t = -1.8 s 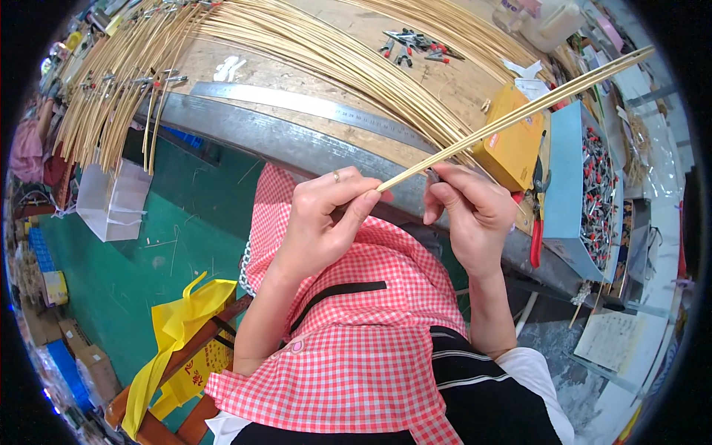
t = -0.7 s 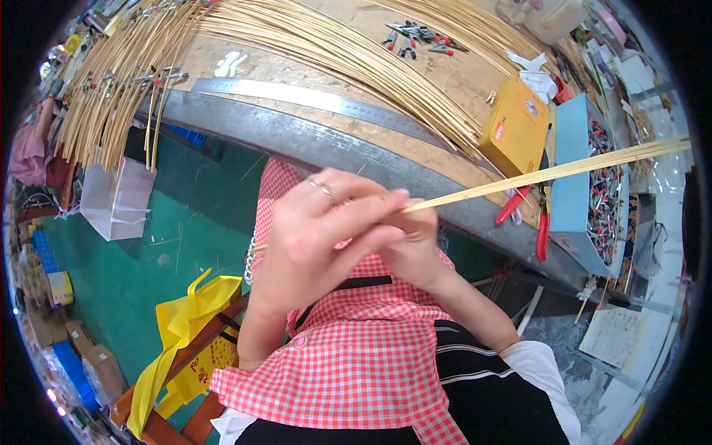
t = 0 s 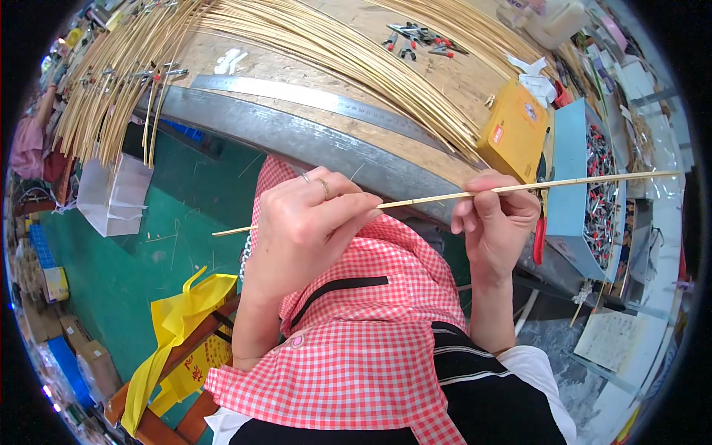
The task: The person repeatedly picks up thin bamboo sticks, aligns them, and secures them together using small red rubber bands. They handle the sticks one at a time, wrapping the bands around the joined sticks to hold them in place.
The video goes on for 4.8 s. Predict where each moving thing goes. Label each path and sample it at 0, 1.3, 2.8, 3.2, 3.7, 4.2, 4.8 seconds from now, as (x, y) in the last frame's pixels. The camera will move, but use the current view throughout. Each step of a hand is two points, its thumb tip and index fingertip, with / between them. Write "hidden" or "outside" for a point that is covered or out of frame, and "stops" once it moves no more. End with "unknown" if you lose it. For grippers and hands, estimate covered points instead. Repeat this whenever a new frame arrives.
pair of thin bamboo sticks: (456, 196) (402, 135) (417, 171) (418, 190) (425, 189) (428, 203) (400, 168)
metal spring clip with red tips: hidden hidden (248, 239) (243, 244) (237, 249) (237, 233) (221, 239)
metal spring clip with red tips: hidden hidden (396, 192) (379, 222) hidden hidden hidden
left hand: (365, 213)/(372, 199) (324, 171)/(329, 172) (370, 189)/(369, 183) (339, 173)/(349, 158) (375, 209)/(378, 194) (384, 220)/(386, 203) (344, 189)/(347, 188)
right hand: (481, 194)/(472, 182) (452, 65)/(446, 58) (407, 192)/(400, 171) (428, 188)/(412, 181) (368, 222)/(365, 213) (456, 198)/(455, 189) (462, 55)/(446, 42)

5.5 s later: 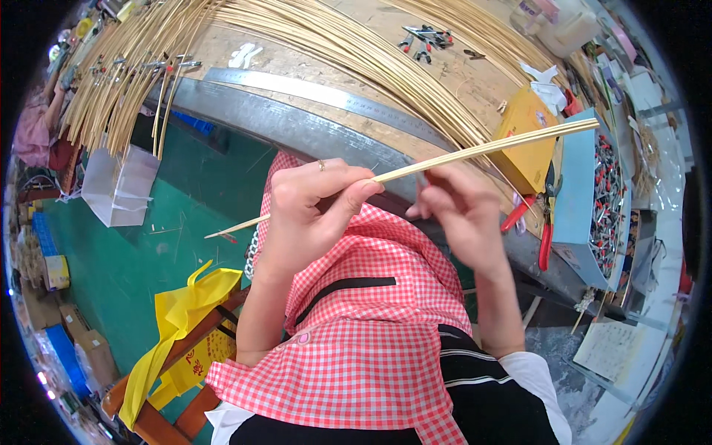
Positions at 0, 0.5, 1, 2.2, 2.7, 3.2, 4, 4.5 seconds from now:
pair of thin bamboo sticks: (400, 172) (404, 182) (394, 191) (388, 140) hidden hidden hidden hidden
metal spring clip with red tips: (228, 238) (232, 234) (220, 231) (226, 186) hidden hidden hidden hidden
metal spring clip with red tips: (424, 182) (407, 199) (408, 206) (597, 167) hidden hidden hidden hidden
left hand: (364, 181)/(370, 181) (380, 190)/(382, 184) (382, 198)/(383, 194) (185, 179)/(182, 171) (91, 117)/(84, 112) (253, 134)/(260, 111) (333, 179)/(341, 161) (283, 157)/(295, 123)
right hand: (427, 188)/(418, 167) (412, 213)/(406, 192) (428, 204)/(429, 179) (616, 193)/(607, 174) (583, 166)/(576, 151) (507, 66)/(505, 62) (522, 50)/(524, 49) (451, 202)/(449, 200)

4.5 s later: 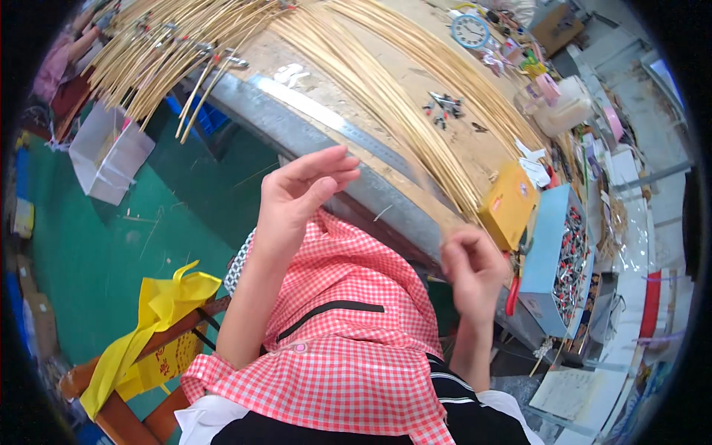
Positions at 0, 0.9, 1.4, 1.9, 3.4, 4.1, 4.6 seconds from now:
thin bamboo stick: (414, 167) (268, 144) (275, 143) (277, 147) (282, 150) (278, 143) (262, 134)
thin bamboo stick: (414, 167) (272, 149) (301, 132) (282, 151) (287, 154) (283, 146) (270, 133)
left hand: (334, 179)/(342, 153) (297, 170)/(306, 164) (298, 170)/(308, 157) (299, 169)/(311, 155) stops
right hand: (450, 245)/(449, 243) (412, 265)/(404, 243) (420, 259)/(418, 239) (410, 267)/(403, 240) (406, 267)/(401, 237) (409, 265)/(404, 239) (412, 266)/(410, 242)

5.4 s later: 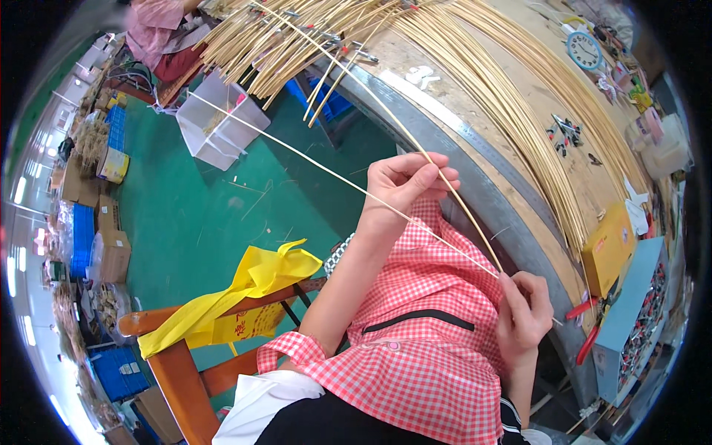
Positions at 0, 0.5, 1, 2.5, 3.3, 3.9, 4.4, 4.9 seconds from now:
thin bamboo stick: (403, 129) (359, 158) (336, 170) (393, 197) (382, 137) (395, 147) (400, 161) (406, 176)
thin bamboo stick: (362, 191) (440, 164) (412, 190) (561, 155) hidden hidden hidden hidden
left hand: (433, 167)/(441, 160) (341, 138)/(357, 124) (295, 138)/(307, 121) (345, 152)/(360, 131) (392, 154)/(405, 140) (394, 157)/(409, 146) (388, 158)/(402, 144) (390, 158)/(402, 144)
right hand: (507, 298)/(507, 277) (578, 309)/(582, 301) (572, 316)/(577, 310) (608, 249)/(612, 240) (617, 183)/(618, 182) (620, 177)/(624, 177) (644, 182)/(644, 178) (673, 189)/(671, 180)

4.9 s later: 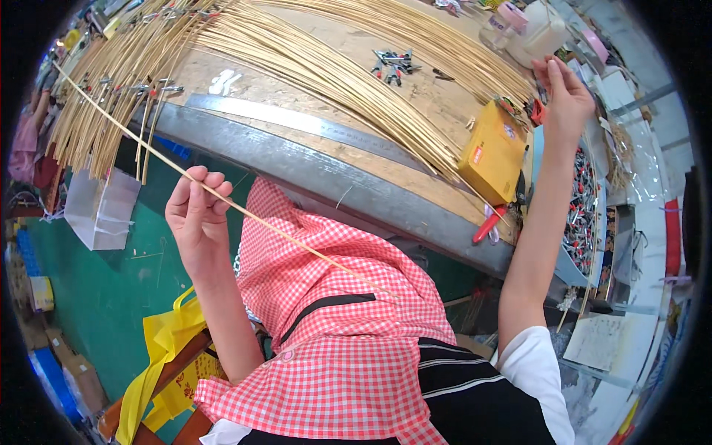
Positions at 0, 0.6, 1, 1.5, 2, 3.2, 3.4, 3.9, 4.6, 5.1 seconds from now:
thin bamboo stick: (217, 195) (207, 169) (210, 162) (235, 187) (234, 182) (239, 166) (243, 164) (248, 166) (254, 167) (255, 167)
thin bamboo stick: (428, 28) (204, 161) (204, 159) (309, 89) hidden hidden hidden hidden hidden hidden
thin bamboo stick: hidden hidden hidden hidden hidden (263, 147) (239, 160) (248, 166) (249, 165) (255, 167)
left hand: (194, 187)/(201, 167) (226, 185)/(235, 163) (237, 182)/(245, 162) (223, 185)/(229, 166) (227, 185)/(234, 164) (259, 183)/(270, 169) (266, 184)/(275, 168) (269, 186)/(281, 172) stops
right hand: (550, 63)/(544, 56) (342, 231)/(333, 218) (345, 240)/(334, 221) (407, 171)/(406, 165) (431, 160)/(437, 161) (385, 231)/(383, 221) (363, 245)/(359, 231) (359, 249)/(354, 234) stops

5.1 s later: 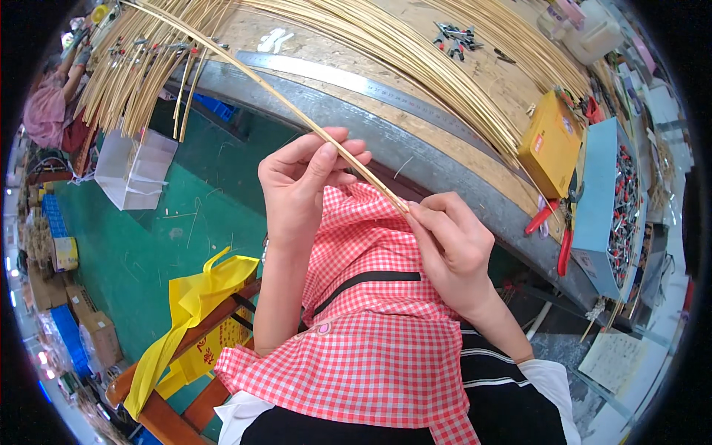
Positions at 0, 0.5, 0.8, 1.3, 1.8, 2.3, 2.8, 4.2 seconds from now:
thin bamboo stick: (311, 125) (311, 121) (319, 119) (598, 77) (554, 77) (456, 55) (379, 51) (538, 114)
thin bamboo stick: (311, 125) (311, 121) (319, 119) (598, 77) (554, 77) (459, 55) (379, 51) (540, 110)
metal spring clip with red tips: hidden hidden hidden hidden hidden hidden (450, 37) (475, 168)
left hand: (330, 145)/(342, 130) (338, 152)/(350, 143) (347, 156)/(356, 129) (484, 138)/(491, 124) (448, 157)/(456, 141) (390, 141)/(392, 124) (334, 142)/(343, 137) (402, 188)/(411, 182)
right hand: (414, 220)/(415, 207) (408, 234)/(415, 223) (412, 223)/(415, 216) (546, 95)/(538, 83) (470, 140)/(467, 133) (402, 103)/(410, 116) (450, 45)/(462, 48) (481, 177)/(469, 154)

